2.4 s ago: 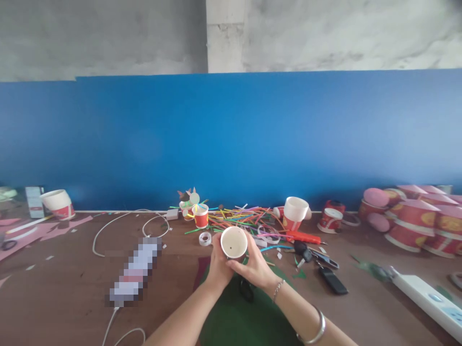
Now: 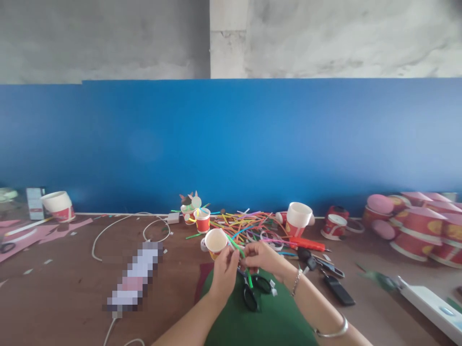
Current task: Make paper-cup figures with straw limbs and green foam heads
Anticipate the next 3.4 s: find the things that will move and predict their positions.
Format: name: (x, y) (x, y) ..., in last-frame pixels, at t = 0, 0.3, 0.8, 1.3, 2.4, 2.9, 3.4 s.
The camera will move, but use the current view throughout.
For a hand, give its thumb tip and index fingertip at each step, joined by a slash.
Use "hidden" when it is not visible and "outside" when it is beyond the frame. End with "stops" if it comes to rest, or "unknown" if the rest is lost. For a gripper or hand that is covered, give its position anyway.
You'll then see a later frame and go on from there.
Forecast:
green straw: (243, 256) (256, 232) (276, 243) (239, 273) (232, 263) (232, 267) (236, 270)
blue straw: hidden hidden hidden hidden hidden (245, 249) (243, 261)
left hand: (238, 249)/(239, 259) (235, 249)/(240, 261) (240, 252)/(243, 255) (235, 252)/(239, 249) (242, 251)/(242, 252) (238, 247)/(242, 254) (242, 252)/(245, 255)
right hand: (241, 260)/(245, 262) (252, 238)/(256, 244) (258, 235)/(255, 236) (241, 266)/(226, 254) (242, 233)/(238, 236) (244, 242)/(245, 245) (240, 250)/(245, 257)

